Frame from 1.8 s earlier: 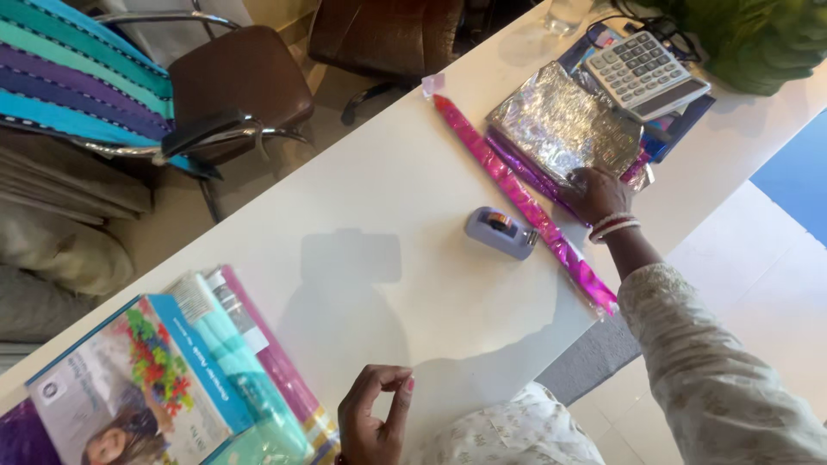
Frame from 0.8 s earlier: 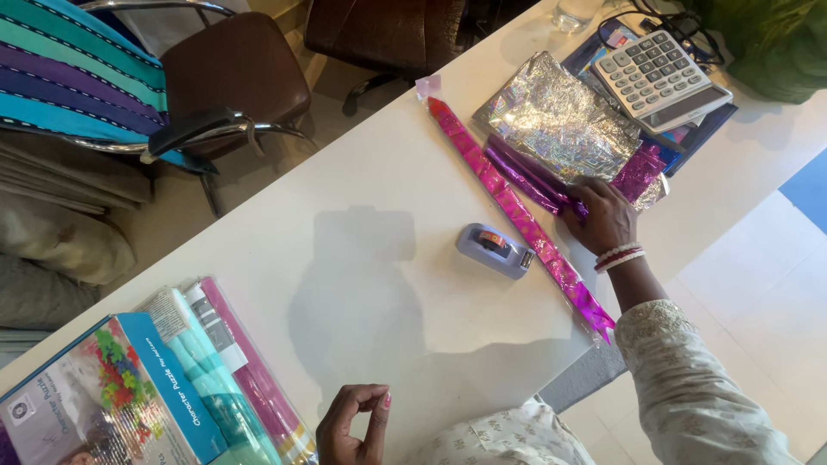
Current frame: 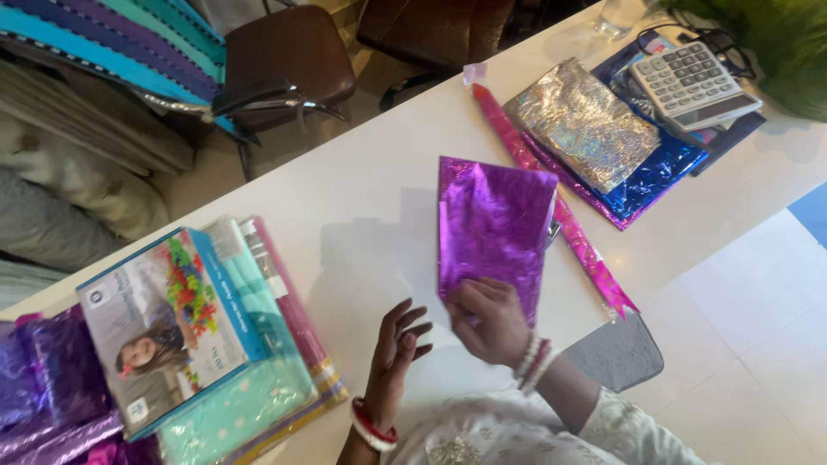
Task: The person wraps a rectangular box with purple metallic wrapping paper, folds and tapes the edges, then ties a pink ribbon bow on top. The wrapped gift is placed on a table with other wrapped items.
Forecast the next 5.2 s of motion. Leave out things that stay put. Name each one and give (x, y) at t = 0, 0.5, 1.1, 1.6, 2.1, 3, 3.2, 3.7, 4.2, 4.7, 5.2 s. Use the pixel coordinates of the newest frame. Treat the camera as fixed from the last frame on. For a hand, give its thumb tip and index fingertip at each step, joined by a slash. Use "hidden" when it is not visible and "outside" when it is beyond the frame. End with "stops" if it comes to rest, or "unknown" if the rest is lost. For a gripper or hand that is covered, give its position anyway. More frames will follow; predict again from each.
purple metallic wrapping sheet: (495, 232) (459, 250) (443, 246) (462, 253) (468, 258) (475, 154) (483, 105) (451, 250) (460, 284) (458, 288) (467, 265)
lavender tape dispenser: (567, 200) (567, 200) (567, 200) (567, 200) (567, 200) (567, 200) (567, 200) (567, 200) (567, 200) (555, 192) (632, 188)
left hand: (406, 333)/(405, 304) (439, 301)/(402, 267) (426, 291)/(425, 287) (395, 284)/(399, 277) (388, 274)/(392, 264) (273, 142)/(270, 149) (242, 158)/(239, 154) (382, 364)/(382, 361) (414, 385)/(399, 391) (392, 369)/(360, 356) (392, 358)/(386, 348)
right hand: (458, 305)/(460, 307) (492, 269)/(507, 247) (476, 268)/(491, 243) (486, 220)/(490, 232) (498, 223)/(492, 212) (623, 68)/(608, 72) (650, 59)/(645, 65) (586, 275)/(578, 273) (584, 216)/(582, 185) (556, 219)/(561, 191) (613, 216)/(642, 196)

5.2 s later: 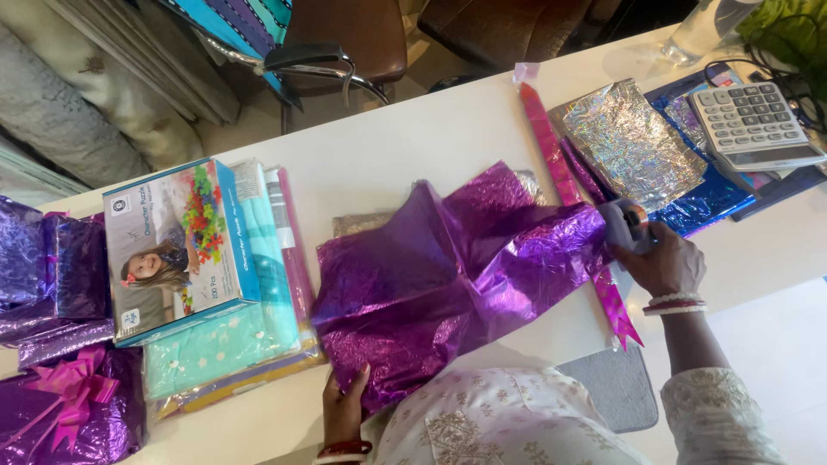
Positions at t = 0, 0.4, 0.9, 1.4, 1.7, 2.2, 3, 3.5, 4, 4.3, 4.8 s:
purple metallic wrapping sheet: (452, 282) (448, 255) (458, 256) (455, 258) (458, 246) (452, 248) (457, 240) stops
children's puzzle box: (178, 251) (178, 251) (178, 251) (178, 251) (178, 251) (178, 251) (178, 251) (178, 251) (178, 251) (181, 258) (407, 239)
lavender tape dispenser: (625, 226) (628, 243) stops
left hand: (364, 367)/(361, 355) (361, 338)/(325, 309) (351, 345)/(330, 323) (355, 353)/(333, 335) (365, 356)/(329, 318) (359, 355)/(326, 323) (412, 273)/(375, 234) (394, 270)/(361, 233) (225, 330)/(166, 351) (202, 322)/(166, 335) (351, 262)/(327, 230)
right hand: (608, 250)/(641, 234) (610, 249)/(642, 237) (476, 286)/(494, 242) (428, 266)/(437, 220) (453, 232)/(465, 192) (515, 246)/(552, 207) (435, 243)/(444, 200) (449, 220)/(469, 184) (266, 190)/(277, 153) (227, 214)/(240, 172) (472, 263)/(466, 237)

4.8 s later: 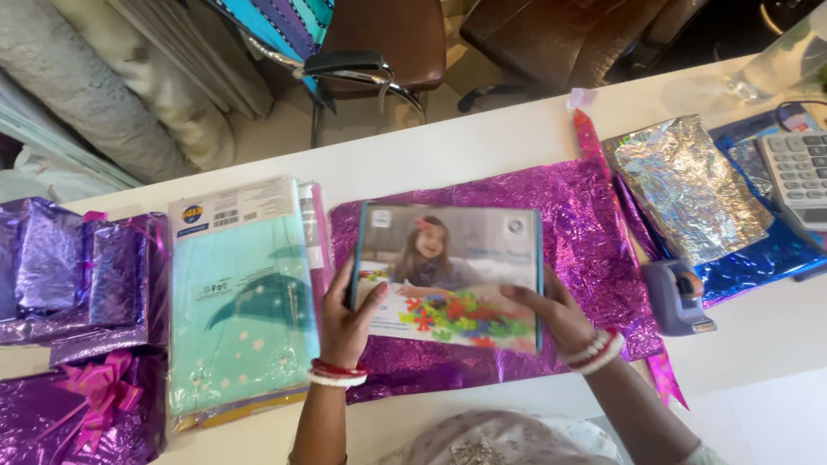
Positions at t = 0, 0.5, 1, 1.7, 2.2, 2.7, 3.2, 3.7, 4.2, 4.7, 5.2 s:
purple metallic wrapping sheet: (498, 271) (498, 271) (498, 271) (498, 271) (492, 273) (492, 278) (532, 266) stops
children's puzzle box: (448, 275) (487, 273) (476, 271) (476, 271) (497, 283) stops
left hand: (383, 287)/(359, 250) (446, 242)/(416, 223) (417, 274)/(396, 251) (435, 294)/(410, 264) (380, 387)/(390, 407) (389, 378)/(380, 356) (492, 383)/(482, 374) (452, 375)/(429, 369) (447, 391)/(446, 386) (468, 338)/(454, 296) (468, 336)/(462, 295)
right hand: (507, 299)/(501, 268) (504, 334)/(493, 329) (542, 294)/(534, 286) (506, 281)/(519, 242) (442, 403)/(433, 377) (430, 415)/(423, 364) (459, 305)/(483, 256) (466, 296)/(481, 258) (466, 292)/(482, 254) (470, 293)/(478, 253) (494, 344)/(507, 287)

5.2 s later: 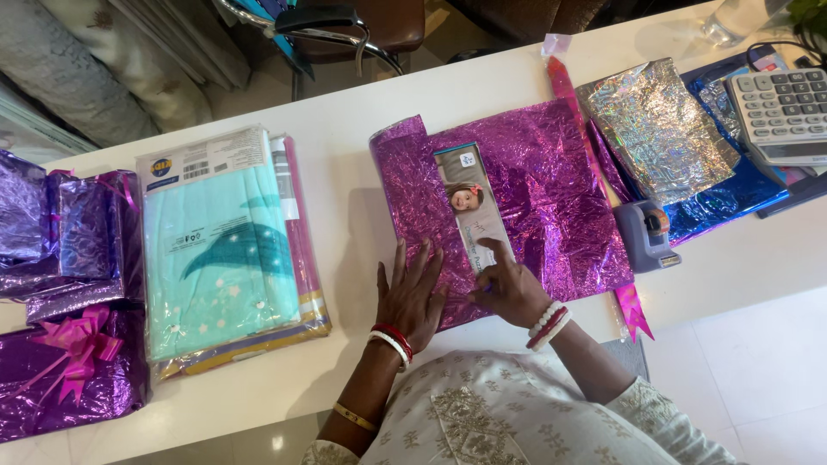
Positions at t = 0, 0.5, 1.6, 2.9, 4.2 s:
purple metallic wrapping sheet: (504, 213) (503, 211) (506, 207) (446, 216) (446, 215)
left hand: (444, 287)/(437, 249) (444, 285)/(438, 248) (444, 288)/(439, 251) (460, 299)/(432, 243) (426, 318)/(424, 275)
right hand: (469, 294)/(480, 238) (480, 334)/(489, 305) (579, 218)/(578, 186) (475, 271)/(489, 218) (445, 242)/(433, 205)

